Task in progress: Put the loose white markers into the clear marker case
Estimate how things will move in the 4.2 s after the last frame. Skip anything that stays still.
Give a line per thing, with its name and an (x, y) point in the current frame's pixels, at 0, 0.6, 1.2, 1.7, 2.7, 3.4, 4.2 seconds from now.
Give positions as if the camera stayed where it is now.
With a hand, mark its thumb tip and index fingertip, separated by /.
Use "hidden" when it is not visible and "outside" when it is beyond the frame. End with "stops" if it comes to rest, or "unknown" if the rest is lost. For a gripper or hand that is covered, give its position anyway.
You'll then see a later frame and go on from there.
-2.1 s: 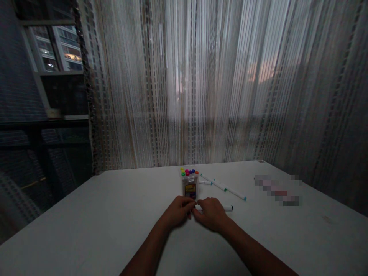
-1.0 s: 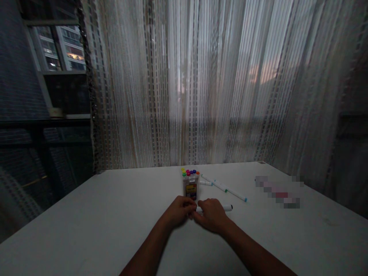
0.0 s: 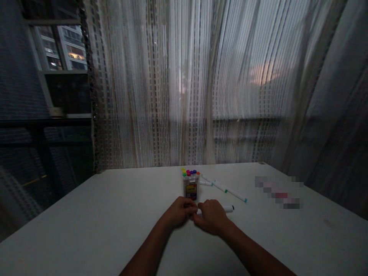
left hand: (198, 210)/(198, 212) (198, 210)/(198, 212) (199, 207)/(197, 210) (198, 208)/(197, 211) (195, 204)/(194, 207) stops

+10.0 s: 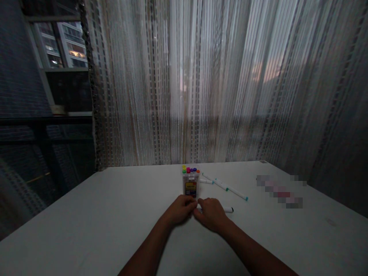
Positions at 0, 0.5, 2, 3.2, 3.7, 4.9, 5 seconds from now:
white marker with blue cap: (239, 195) (239, 195) (225, 186) (221, 159) (192, 170) hidden hidden
left hand: (198, 203)/(196, 209) (196, 198)/(195, 203) (190, 196)/(185, 180) (194, 198)/(189, 184) (194, 199)/(189, 183) (193, 196)/(187, 182) (193, 196)/(187, 182)
right hand: (194, 207)/(198, 206) (194, 205)/(194, 203) (225, 185)/(226, 185) (218, 154)/(233, 140) (193, 166)/(190, 156) (220, 189)/(219, 189) (220, 188)/(220, 188)

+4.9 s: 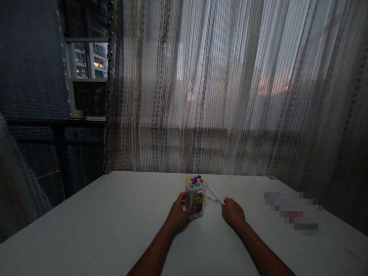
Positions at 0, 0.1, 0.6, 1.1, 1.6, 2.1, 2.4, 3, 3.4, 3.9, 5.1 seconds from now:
white marker with turquoise cap: (211, 199) (211, 199) (211, 199) (207, 213) (208, 220) (208, 220) (208, 220) (208, 220) (209, 219) (226, 176) (200, 188)
white marker with green cap: (216, 197) (216, 197) (213, 191) (213, 195) (213, 200) (220, 196) (218, 197) (213, 215) stops
right hand: (225, 204)/(225, 204) (225, 203)/(225, 204) (217, 192)/(215, 190) (206, 213)/(206, 211) (213, 202)/(215, 210) (217, 195)/(218, 204) (217, 196)/(214, 203) (215, 212)/(210, 209) (213, 222)/(211, 221) (230, 170)/(232, 174) (198, 179)/(196, 179)

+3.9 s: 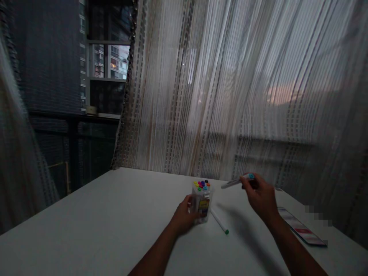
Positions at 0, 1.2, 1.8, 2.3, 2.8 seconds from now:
white marker with turquoise cap: (237, 181) (209, 191) (211, 191) hidden hidden
right hand: (240, 176)/(242, 181) (207, 183)/(204, 182) (216, 183)/(213, 185) (215, 201)/(211, 204) (221, 198)/(211, 210)

